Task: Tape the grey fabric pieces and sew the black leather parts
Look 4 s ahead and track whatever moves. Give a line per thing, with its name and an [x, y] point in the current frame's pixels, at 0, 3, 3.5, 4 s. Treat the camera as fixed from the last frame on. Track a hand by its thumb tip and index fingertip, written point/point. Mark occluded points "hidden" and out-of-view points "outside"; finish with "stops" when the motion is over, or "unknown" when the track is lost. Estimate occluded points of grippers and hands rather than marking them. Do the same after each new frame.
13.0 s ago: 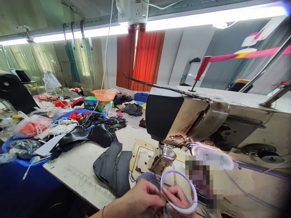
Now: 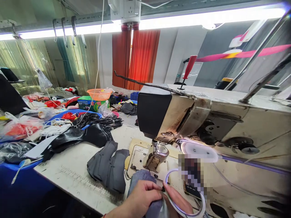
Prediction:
white tape roll: [184, 193] hidden hidden [180, 189]
grey fabric piece: [156, 205] [129, 177] [118, 169] [118, 169]
left hand: [162, 194]/[163, 196] [122, 152]/[124, 153] [149, 185]/[146, 177] [151, 184]/[151, 177]

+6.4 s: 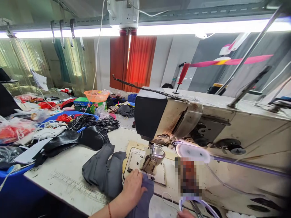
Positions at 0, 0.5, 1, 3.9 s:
white tape roll: hidden hidden [177, 192] [173, 185]
grey fabric piece: [145, 199] [145, 190] [154, 200] [115, 174]
left hand: [144, 187]/[145, 182] [144, 178]/[145, 181] unknown

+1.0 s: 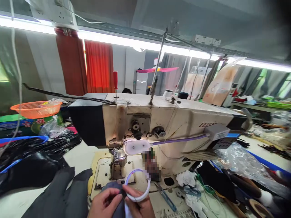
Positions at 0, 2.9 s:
grey fabric piece: [119, 206] [76, 204]
right hand: [126, 200]/[122, 187] [126, 192]/[125, 186]

